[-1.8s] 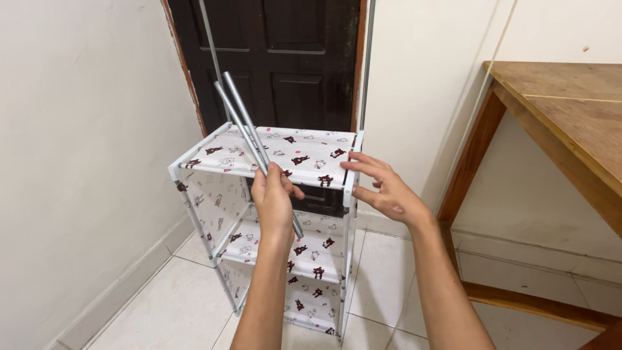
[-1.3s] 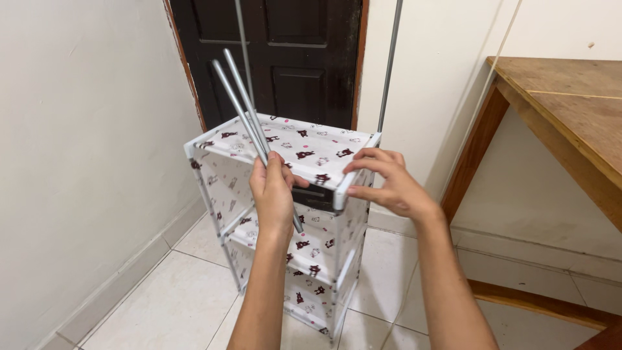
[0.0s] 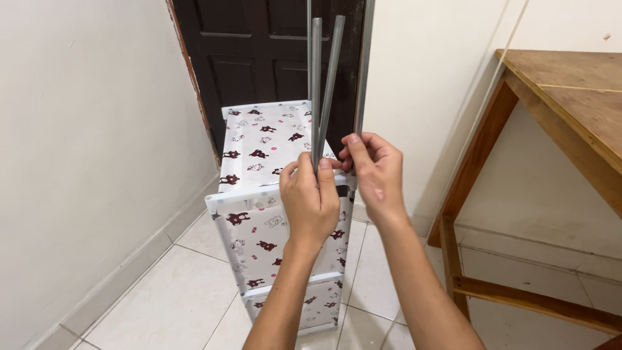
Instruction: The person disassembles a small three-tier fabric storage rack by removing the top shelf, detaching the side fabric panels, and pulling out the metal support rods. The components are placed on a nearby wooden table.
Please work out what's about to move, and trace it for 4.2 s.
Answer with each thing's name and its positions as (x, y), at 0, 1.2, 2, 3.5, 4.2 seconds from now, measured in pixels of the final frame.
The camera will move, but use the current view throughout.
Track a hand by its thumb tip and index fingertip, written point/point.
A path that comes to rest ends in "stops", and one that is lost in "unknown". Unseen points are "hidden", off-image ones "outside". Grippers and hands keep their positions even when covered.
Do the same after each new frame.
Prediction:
bear-print fabric storage rack: (282, 214) (298, 216) (298, 216) (298, 223) (286, 216)
bundle of gray metal rods: (319, 112) (252, 147) (296, 147) (297, 129) (274, 126)
gray metal rod: (363, 78) (270, 99) hidden hidden hidden
bear-print fabric shelf with white frame: (272, 151) (307, 140) (307, 140) (302, 151) (284, 147)
left hand: (324, 160)/(332, 165) (272, 153)/(289, 144) (305, 156)/(318, 159) (313, 158)/(325, 161) (292, 146)/(307, 145)
right hand: (350, 138)/(344, 143) (321, 168)/(310, 159) (357, 164)/(348, 153) (362, 177)/(344, 163) (299, 205)/(293, 172)

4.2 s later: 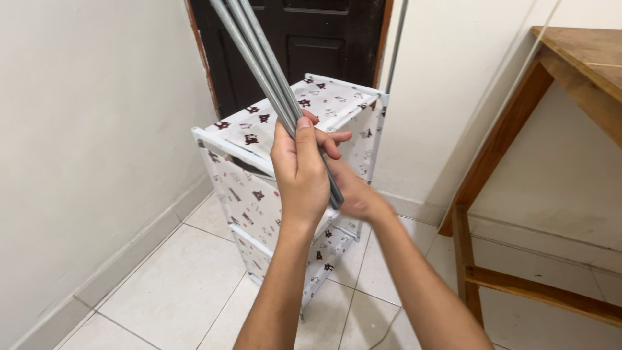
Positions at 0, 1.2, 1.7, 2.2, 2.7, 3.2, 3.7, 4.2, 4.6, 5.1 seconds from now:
bear-print fabric storage rack: (292, 194) (293, 190) (301, 194) (266, 195) (277, 197) (288, 194) (288, 194) (283, 187) stops
bundle of gray metal rods: (282, 97) (273, 116) (254, 114) (312, 94) (322, 97) (332, 95) (339, 102) (275, 112) (259, 112) (280, 128)
gray metal rod: (397, 47) (397, 47) (397, 47) (384, 45) (407, 44) (440, 61) (419, 46) (267, 76) hidden hidden
bear-print fabric shelf with white frame: (292, 122) (293, 126) (293, 124) (252, 123) (271, 123) (285, 123) (286, 120) stops
left hand: (300, 120)/(317, 120) (296, 133)/(306, 136) (267, 130)/(281, 135) (315, 138)/(320, 136) (328, 143)/(334, 144) (332, 142)/(341, 148) (331, 146)/(341, 150) (292, 122)/(307, 121) (284, 122)/(296, 119) (290, 112)/(306, 113)
right hand: (305, 184)/(301, 149) (330, 165)/(329, 138) (397, 146)/(421, 107) (369, 107)/(361, 124) (401, 96)/(384, 130) (393, 105)/(406, 141) (409, 91)/(388, 137) (323, 137)/(318, 109) (295, 155)/(301, 142) (316, 163)/(331, 185)

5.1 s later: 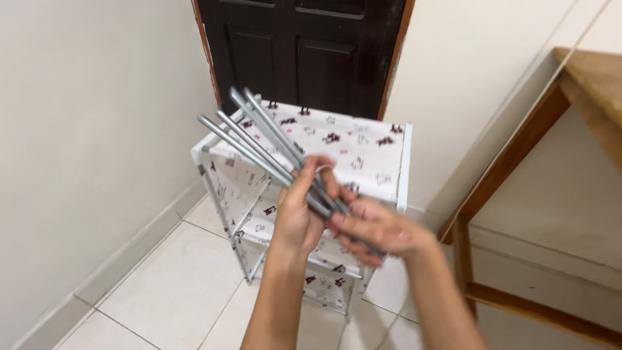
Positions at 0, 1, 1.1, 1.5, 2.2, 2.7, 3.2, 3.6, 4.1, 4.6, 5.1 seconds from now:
bundle of gray metal rods: (296, 175) outside outside outside outside outside outside outside stops
left hand: (309, 160)/(327, 160) outside outside outside outside outside outside outside outside outside outside/(614, 16)
right hand: (336, 216)/(352, 240) outside outside outside outside outside outside outside outside outside outside

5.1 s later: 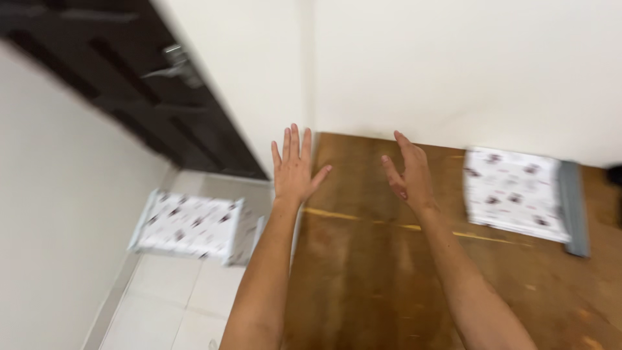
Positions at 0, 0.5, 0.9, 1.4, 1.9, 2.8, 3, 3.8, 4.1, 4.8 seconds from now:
bear-print fabric storage rack: (194, 231) (194, 231) (194, 231) (188, 239) (195, 239) (203, 238) (199, 232) (191, 228) (180, 227) (196, 214)
bear-print fabric shelf with white frame: (190, 225) (190, 225) (190, 225) (167, 220) (172, 218) (165, 222) (165, 214) (159, 214) (144, 218) (154, 199)
left hand: (330, 166)/(305, 129) (186, 233)/(162, 212) (194, 236)/(184, 224) (189, 251)/(181, 241) (198, 265)/(194, 255) (154, 279)/(163, 268) (136, 266)/(136, 256) (217, 261)/(194, 262) (190, 259)/(160, 259) (152, 264)/(145, 251)
right hand: (384, 158)/(397, 132) (259, 221)/(258, 217) (225, 250)/(227, 243) (210, 254)/(207, 249) (209, 246)/(212, 239) (226, 225)/(221, 217) (217, 234)/(214, 235) (196, 243)/(197, 241) (183, 257)/(185, 250) (227, 220)/(228, 214)

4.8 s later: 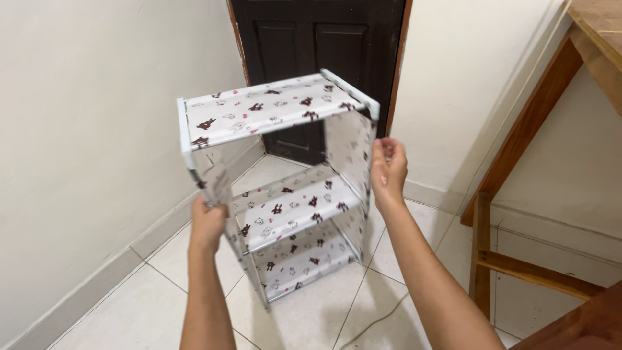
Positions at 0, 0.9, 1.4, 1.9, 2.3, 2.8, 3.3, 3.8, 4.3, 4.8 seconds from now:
bear-print fabric storage rack: (287, 185) (247, 195) (248, 197) (282, 203) (302, 198) (307, 196) (292, 207) stops
bear-print fabric shelf with white frame: (274, 107) (238, 119) (236, 116) (267, 102) (289, 108) (292, 105) (264, 46) outside outside outside
left hand: (224, 208)/(222, 188) (311, 142)/(324, 154) (309, 131)/(318, 150) (304, 144)/(308, 159) (258, 148)/(258, 167) (249, 140)/(266, 160) (267, 123)/(281, 128) outside outside outside
right hand: (377, 140)/(374, 140) (320, 168)/(316, 169) (347, 154)/(335, 158) (392, 137)/(383, 139) (382, 131)/(364, 139) (381, 129)/(369, 151) (351, 111)/(334, 130) outside outside outside

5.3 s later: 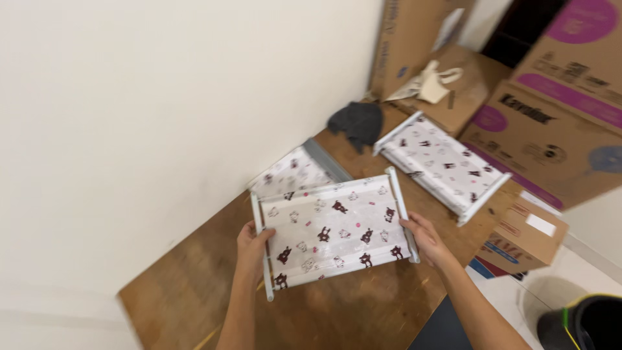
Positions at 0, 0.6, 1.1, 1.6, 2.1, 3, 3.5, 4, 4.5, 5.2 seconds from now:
bear-print fabric shelf with white frame: (332, 231) (444, 149) (436, 160) (439, 161) hidden hidden hidden hidden hidden hidden
left hand: (271, 231)/(265, 222) (377, 137)/(379, 129) (374, 143)/(371, 134) (342, 132)/(336, 111) (29, 310)/outside outside outside outside outside outside
right hand: (403, 220)/(400, 216) (490, 195)/(488, 196) (481, 192)/(490, 196) (405, 145)/(423, 123) (49, 273)/(37, 227) outside outside outside outside outside

